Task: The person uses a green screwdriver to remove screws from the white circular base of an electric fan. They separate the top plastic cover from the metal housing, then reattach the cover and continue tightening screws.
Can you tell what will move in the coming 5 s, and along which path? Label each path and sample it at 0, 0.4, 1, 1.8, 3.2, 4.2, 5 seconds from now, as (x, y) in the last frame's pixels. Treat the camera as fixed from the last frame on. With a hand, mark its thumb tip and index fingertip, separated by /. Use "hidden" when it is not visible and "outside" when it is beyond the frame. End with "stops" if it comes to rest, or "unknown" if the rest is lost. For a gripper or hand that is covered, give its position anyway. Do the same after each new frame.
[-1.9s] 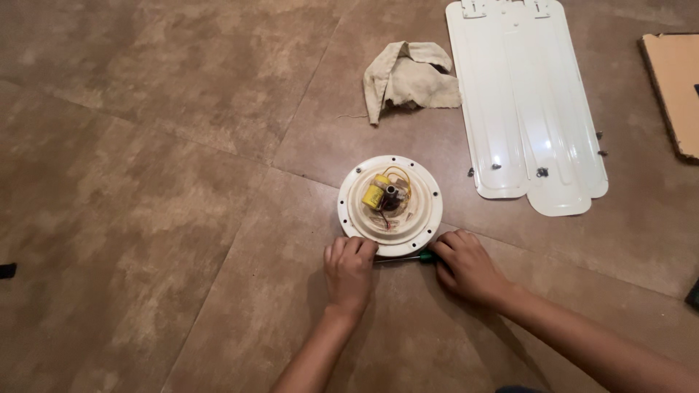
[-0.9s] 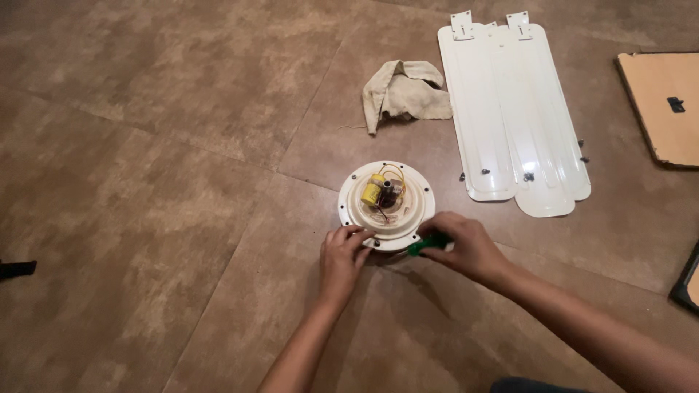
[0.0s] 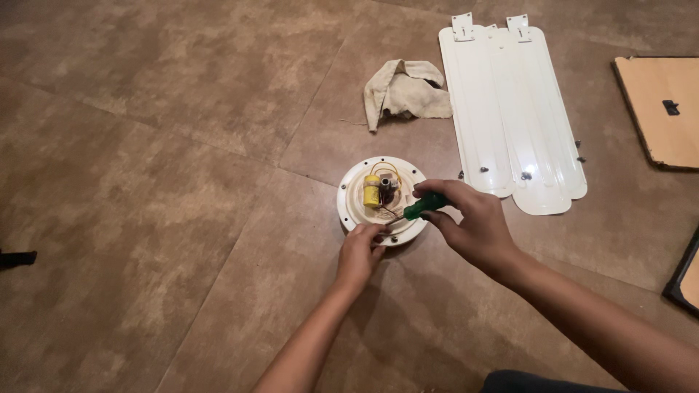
green-handled screwdriver: (414, 211) (420, 216) (418, 218) (420, 216) (411, 230) (413, 220) (407, 222)
right hand: (424, 213)/(419, 186) (430, 213)/(419, 183) (427, 216)/(414, 187) (428, 211)/(418, 181) (401, 238)/(423, 223) (409, 216)/(414, 197) (411, 219)/(401, 203)

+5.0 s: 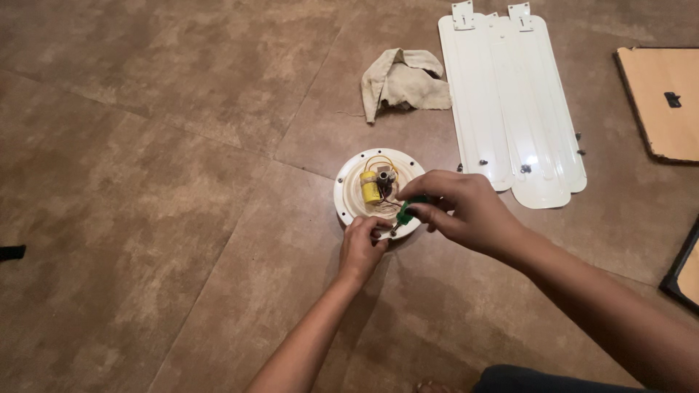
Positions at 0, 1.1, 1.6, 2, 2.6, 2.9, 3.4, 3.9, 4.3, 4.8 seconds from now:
right hand: (411, 211)/(402, 195) (408, 214)/(429, 198) (418, 206)/(414, 188) (414, 203)/(409, 193) (408, 208)/(414, 191) (418, 203)/(406, 184) (420, 208)/(399, 187) (417, 206)/(399, 190) (407, 215)/(416, 196) (411, 214)/(416, 195)

